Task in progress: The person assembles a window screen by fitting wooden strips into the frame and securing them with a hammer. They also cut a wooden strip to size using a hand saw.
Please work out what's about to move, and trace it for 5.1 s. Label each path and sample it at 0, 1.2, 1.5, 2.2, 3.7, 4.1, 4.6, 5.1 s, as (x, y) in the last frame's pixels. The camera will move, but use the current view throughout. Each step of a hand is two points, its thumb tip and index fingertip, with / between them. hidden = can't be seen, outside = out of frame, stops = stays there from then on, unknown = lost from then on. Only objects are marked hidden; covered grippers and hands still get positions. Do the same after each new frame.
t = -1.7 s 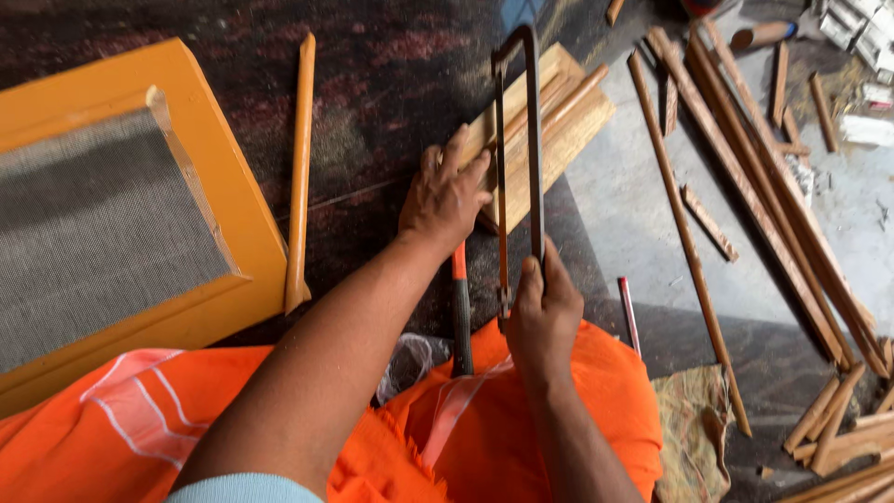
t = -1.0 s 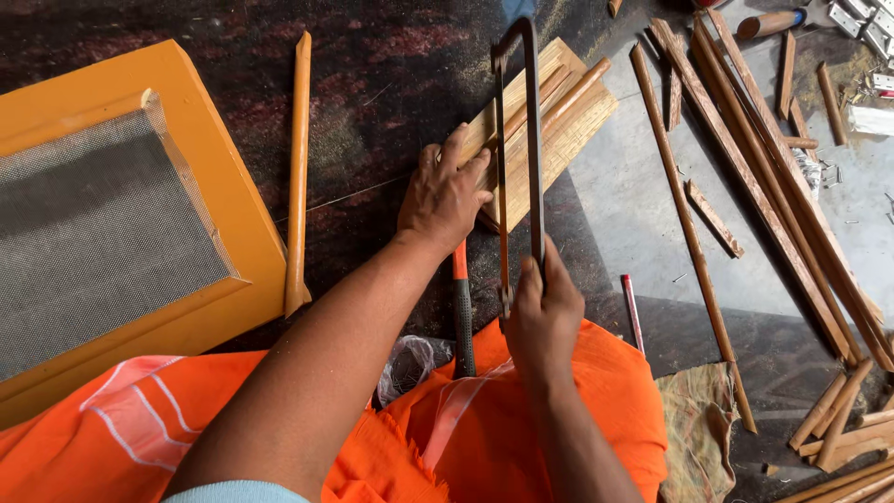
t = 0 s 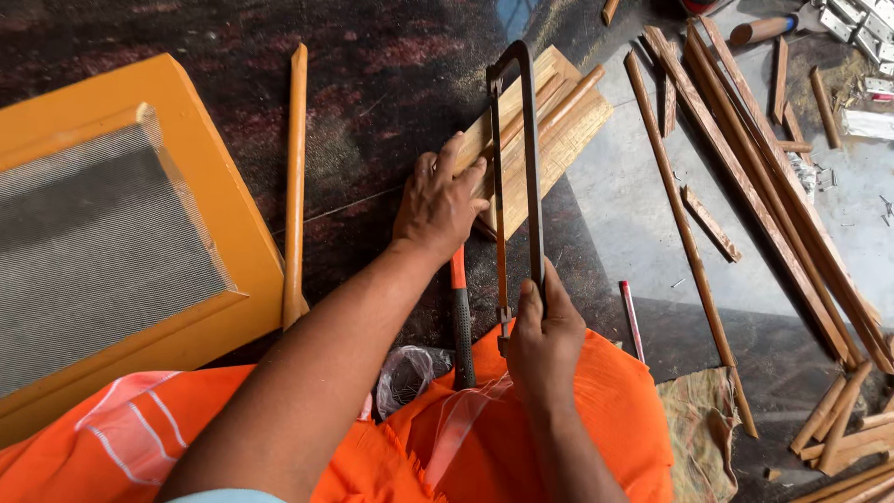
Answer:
hacksaw: (518, 193) (506, 180) (511, 178) (516, 178) (506, 118) (513, 140) (501, 113) (501, 134)
mitred wooden beading strip: (469, 169) (466, 158) (473, 152) (470, 149) stops
left hand: (482, 207)/(478, 159) (480, 194)/(478, 146) stops
right hand: (528, 283)/(530, 253) (519, 274)/(522, 242) (515, 276)/(519, 244) (524, 270)/(524, 240) (529, 213)/(537, 180) (532, 235)/(539, 204) (523, 221)/(532, 187) (519, 229)/(527, 193)

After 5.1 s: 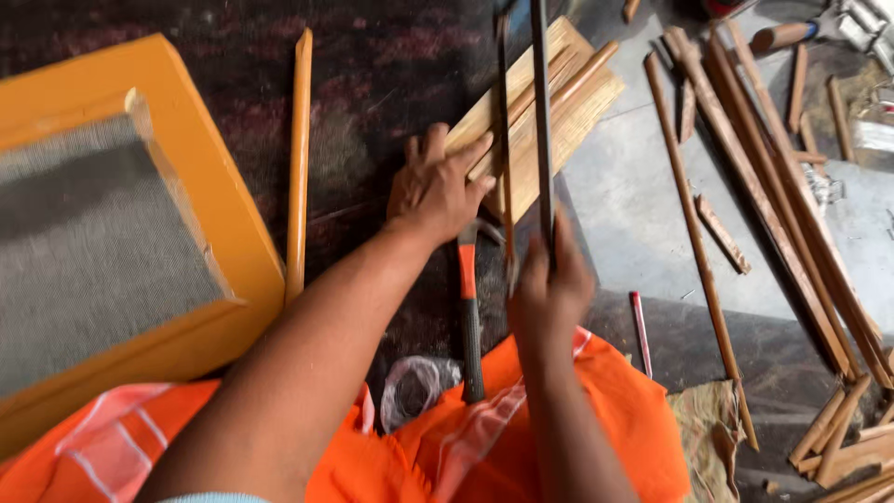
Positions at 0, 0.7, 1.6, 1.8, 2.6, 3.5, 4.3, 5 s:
hacksaw: (524, 133) (523, 109) (528, 160) (529, 146) (532, 155) (534, 146) (518, 108) (529, 147)
mitred wooden beading strip: (479, 141) (474, 137) (450, 181) (449, 172) (452, 167) (452, 161) (437, 131) (434, 179)
left hand: (489, 190)/(485, 141) (487, 182)/(481, 131) (497, 157)/(474, 121) (495, 163)/(479, 118) (495, 167)/(489, 123) (498, 140)/(492, 93) (480, 153)/(469, 112) (479, 173)/(478, 127)
right hand: (537, 236)/(547, 198) (540, 211)/(543, 172) (539, 260)/(545, 230) (541, 263)/(544, 235) (544, 269)/(551, 238) (553, 168)/(553, 144) (541, 192)/(531, 174) (543, 250)/(546, 225)

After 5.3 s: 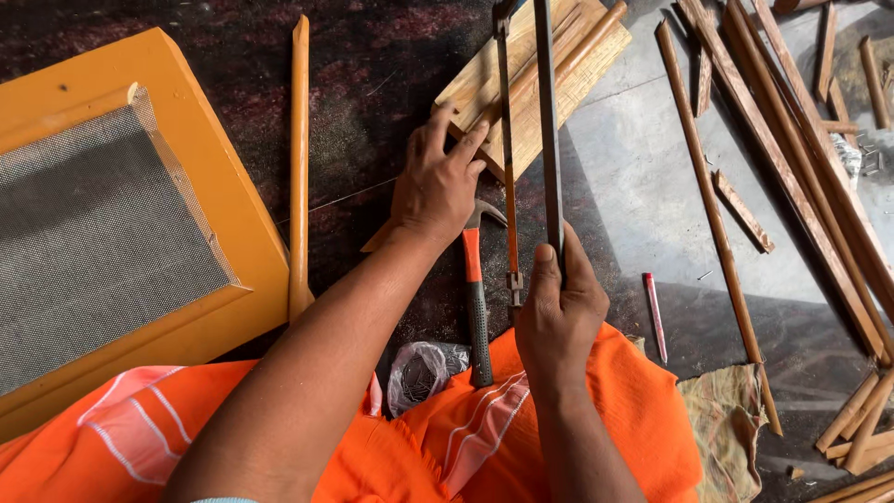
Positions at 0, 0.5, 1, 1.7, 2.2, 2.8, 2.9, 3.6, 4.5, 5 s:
hacksaw: (529, 137) (522, 150) (508, 111) (574, 121) (727, 156) (669, 163) (679, 161) (754, 164) (737, 166) (731, 168)
mitred wooden beading strip: (440, 170) (446, 165) (441, 165) (443, 153) (391, 74) (381, 63) stops
mitred wooden beading strip: (299, 165) (299, 165) (299, 165) (299, 165) (299, 165) (427, 171) (473, 144) (677, 127) (649, 116) (645, 118)
left hand: (478, 172)/(480, 130) (480, 140)/(484, 124) (476, 141)/(481, 126) (473, 144)/(474, 131) outside (370, 167)/(343, 143) (402, 150)/(378, 123) (503, 180)/(502, 142) (511, 117)/(504, 100) (494, 149)/(528, 91)
right hand: (543, 252)/(548, 225) (538, 262)/(544, 234) (527, 205)/(526, 177) (593, 239)/(587, 233) (733, 275)/(720, 277) (694, 261)/(687, 225) (701, 258)/(693, 224) (756, 253)/(744, 222) (747, 254)/(732, 218) (743, 258)/(727, 219)

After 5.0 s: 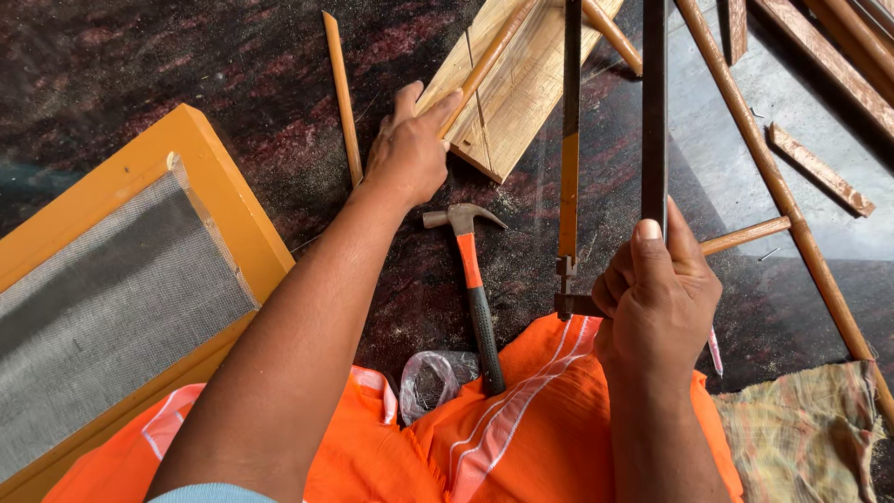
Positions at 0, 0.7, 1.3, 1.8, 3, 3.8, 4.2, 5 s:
hacksaw: (615, 126) (599, 124) (551, 126) (489, 117) (455, 122) (453, 111) stops
mitred wooden beading strip: (454, 109) (444, 108) (435, 111) (400, 104) (348, 113) (333, 108) (357, 103) (347, 108)
left hand: (431, 156)/(454, 93) (432, 146)/(461, 92) (440, 137)/(459, 97) (432, 141)/(449, 100) (417, 152)/(438, 101) (457, 214)/(431, 86) (463, 199)/(437, 89) (459, 195)/(436, 87)
right hand: (641, 224)/(639, 181) (629, 224)/(628, 181) (589, 227)/(593, 185) (524, 212)/(528, 179) (486, 224)/(494, 191) (491, 206)/(499, 176) (486, 212)/(495, 181) (485, 217)/(493, 187)

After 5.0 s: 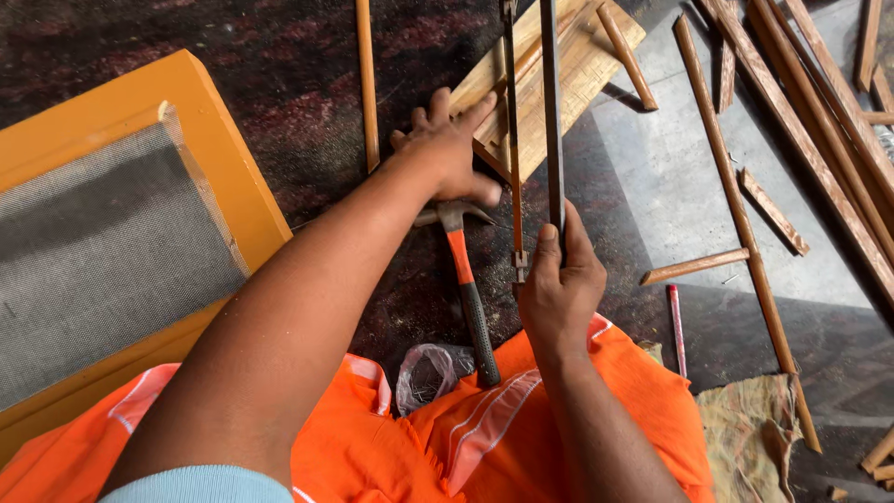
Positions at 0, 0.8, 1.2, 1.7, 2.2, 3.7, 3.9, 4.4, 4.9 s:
hacksaw: (535, 123) (528, 129) (523, 115) (526, 123) (515, 118) (523, 124) (512, 53) (506, 108) (513, 125)
left hand: (495, 200)/(488, 90) (490, 149)/(487, 99) (488, 146)/(483, 95) (489, 145)/(485, 93) (486, 145)/(482, 98) (488, 146)/(486, 99) (485, 147)/(484, 98) (484, 141)/(479, 92) (479, 141)/(475, 92)
right hand: (548, 227)/(554, 200) (540, 232)/(549, 205) (537, 213)/(544, 186) (541, 213)/(550, 186) (529, 211)/(538, 182) (539, 220)/(546, 197) (535, 168)/(533, 152) (526, 197)/(530, 174) (526, 205)/(527, 196)

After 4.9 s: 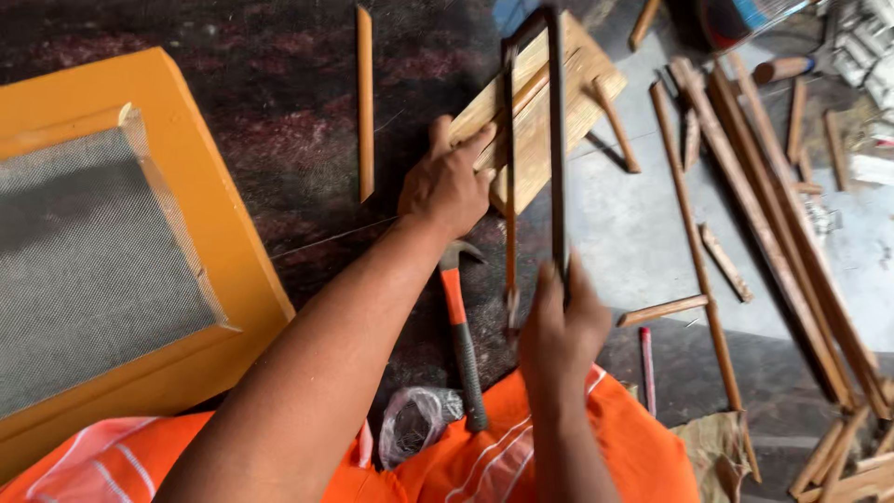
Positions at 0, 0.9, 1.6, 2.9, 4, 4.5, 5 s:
hacksaw: (536, 165) (537, 97) (533, 133) (534, 130) (733, 235) (737, 256) (737, 256)
mitred wooden beading strip: (366, 105) (366, 105) (366, 105) (366, 105) (427, 94) (488, 336) (581, 217)
mitred wooden beading strip: (489, 133) (486, 120) (486, 121) (480, 116) (416, 140) (452, 323) (323, 303)
left hand: (487, 171)/(487, 122) (490, 172)/(491, 125) (486, 172)/(487, 125) (485, 170)/(484, 122) (417, 177)/(398, 163) (445, 362)/(431, 338) (325, 339)/(289, 297)
right hand: (544, 247)/(542, 236) (550, 213)/(543, 207) (547, 235)/(541, 228) (549, 230)/(551, 209) (666, 285)/(689, 264) (568, 349)/(570, 304) (597, 297)/(587, 284)

